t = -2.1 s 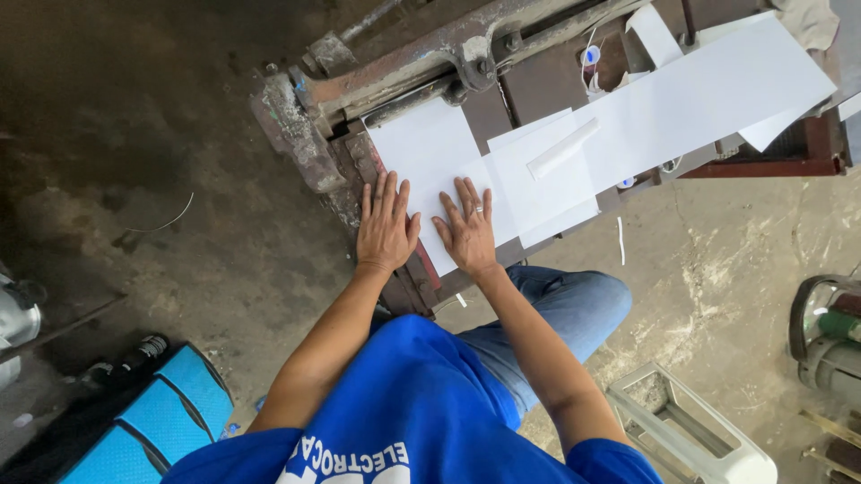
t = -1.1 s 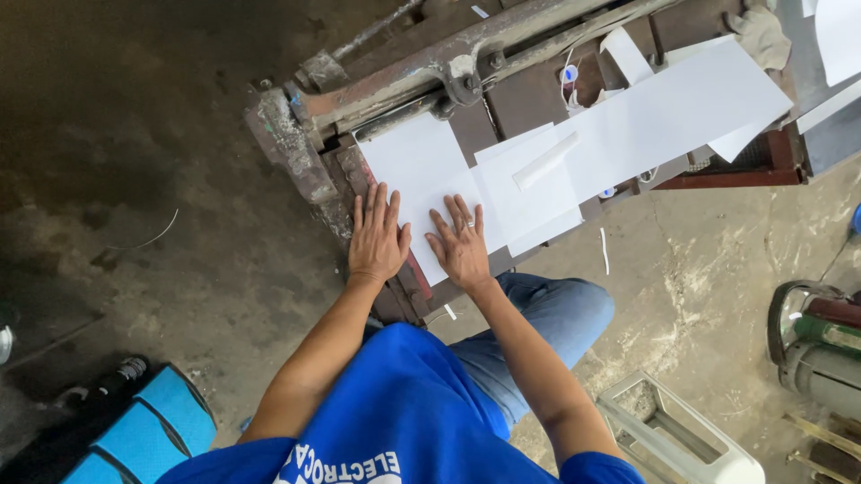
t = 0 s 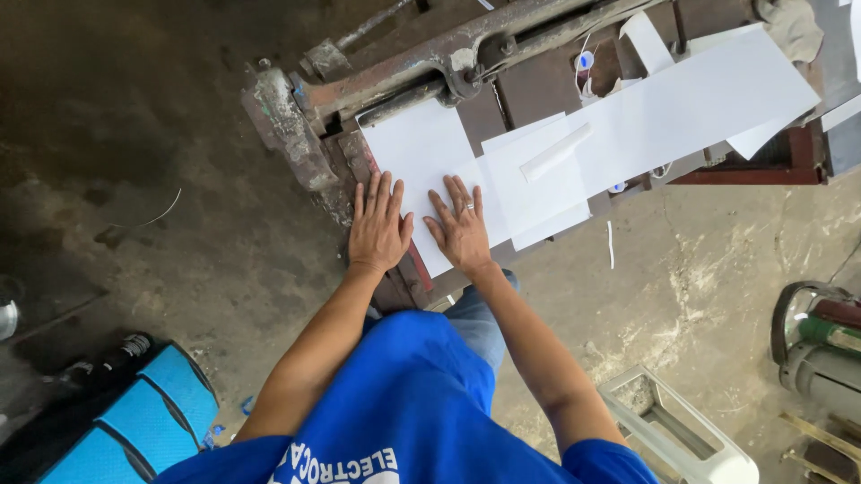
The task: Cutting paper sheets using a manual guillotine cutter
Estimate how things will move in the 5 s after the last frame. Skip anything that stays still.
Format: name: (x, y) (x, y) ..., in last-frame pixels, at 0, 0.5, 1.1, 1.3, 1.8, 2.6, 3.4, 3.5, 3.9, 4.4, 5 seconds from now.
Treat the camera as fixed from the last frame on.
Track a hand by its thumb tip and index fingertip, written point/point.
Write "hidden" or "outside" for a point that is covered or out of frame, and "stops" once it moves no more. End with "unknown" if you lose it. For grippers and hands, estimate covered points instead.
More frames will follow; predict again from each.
right hand: (422, 219)/(428, 191) (425, 222)/(432, 197) (419, 210)/(427, 185) (419, 212)/(426, 185) (425, 217)/(433, 191) (415, 204)/(423, 179) (418, 206)/(425, 181) (421, 209)/(428, 184) (419, 207)/(426, 182) (412, 196)/(419, 172) (411, 199)/(418, 174)

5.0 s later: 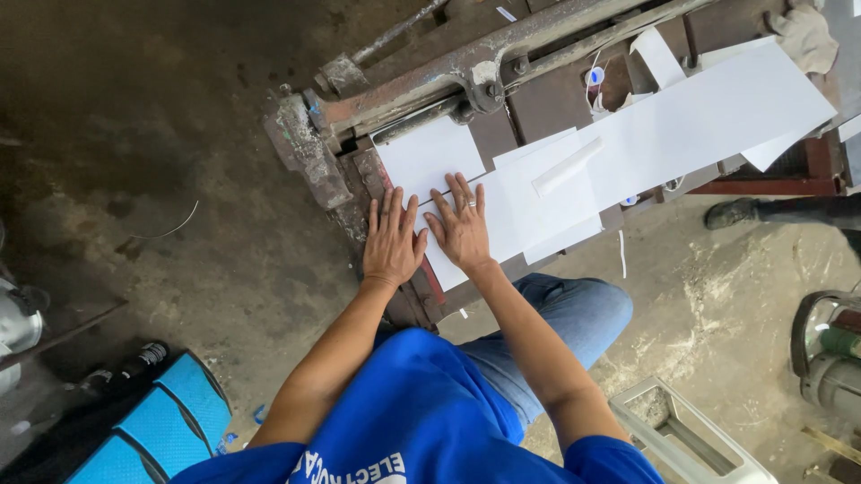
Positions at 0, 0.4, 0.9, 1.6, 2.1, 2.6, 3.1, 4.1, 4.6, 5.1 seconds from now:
right hand: (424, 215)/(431, 191) (423, 215)/(431, 190) (422, 215)/(430, 192) (415, 202)/(422, 178) (415, 203)/(422, 179) (420, 203)/(426, 178) (419, 201)/(425, 176) (414, 195)/(420, 168) (416, 195)/(424, 168) (411, 191)/(416, 164)

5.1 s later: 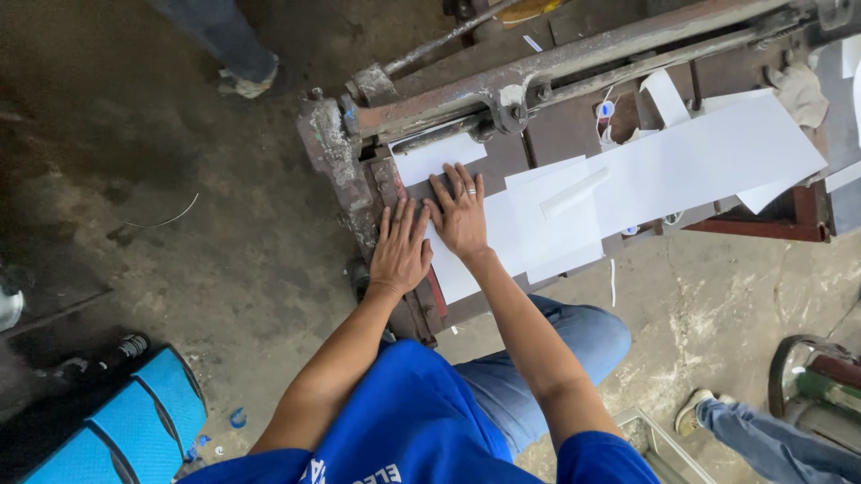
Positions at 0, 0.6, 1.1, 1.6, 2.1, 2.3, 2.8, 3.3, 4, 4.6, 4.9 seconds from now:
right hand: (423, 201)/(430, 176) (422, 196)/(430, 173) (422, 197)/(428, 173) (423, 202)/(428, 176) (417, 189)/(423, 164) (417, 188)/(424, 164) (418, 188)/(423, 164) (420, 190)/(427, 161) (414, 180)/(422, 150) (422, 176)/(429, 168) (427, 177)/(433, 175)

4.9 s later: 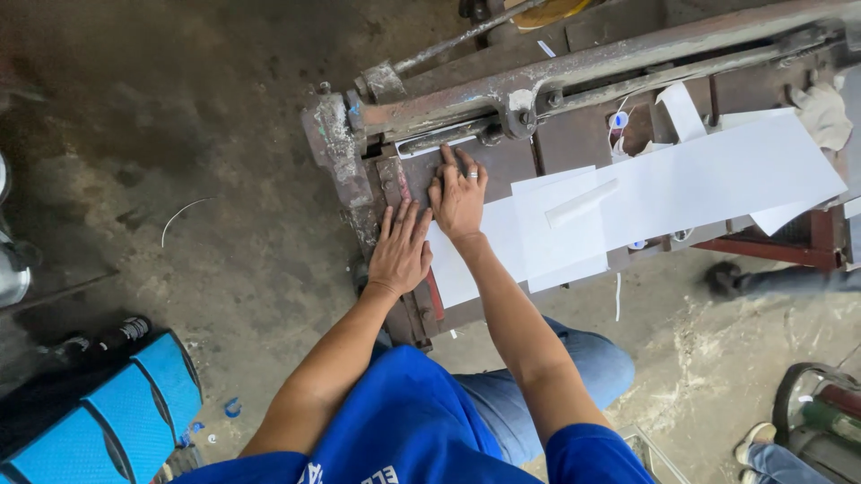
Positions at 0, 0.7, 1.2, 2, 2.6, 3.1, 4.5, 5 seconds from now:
short white paper sheet: (437, 147) (437, 147) (438, 147) (438, 148) (473, 184) (514, 166) (642, 112) (642, 112)
long white paper sheet: (639, 199) (639, 199) (639, 199) (639, 199) (639, 199) (639, 199) outside outside
left hand: (426, 243)/(430, 210) (426, 242)/(429, 210) (427, 243)/(431, 210) (429, 245)/(432, 212) (429, 244)/(430, 211) (428, 243)/(429, 211) (472, 263)/(472, 254) (632, 319)/(640, 349)
right hand: (434, 179)/(440, 177) (435, 179)/(440, 177) (434, 179)/(440, 178) (434, 180)/(439, 177) (488, 200)/(494, 198) (516, 164)/(541, 157) outside unknown

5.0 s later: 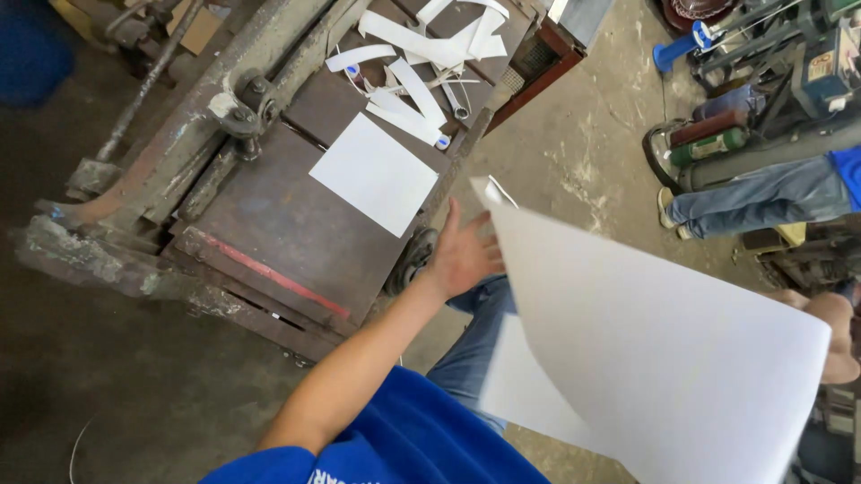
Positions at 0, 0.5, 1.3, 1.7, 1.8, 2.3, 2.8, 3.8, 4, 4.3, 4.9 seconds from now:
long white paper sheet: (630, 225) (619, 348) (347, 261) (323, 251) (320, 248) (300, 243) stops
left hand: (454, 198)/(490, 214) (503, 172)/(509, 168) (302, 247)/(295, 241) (280, 236)/(236, 228) (284, 242)/(248, 222) (264, 246)/(248, 225) (255, 247)/(239, 230) stops

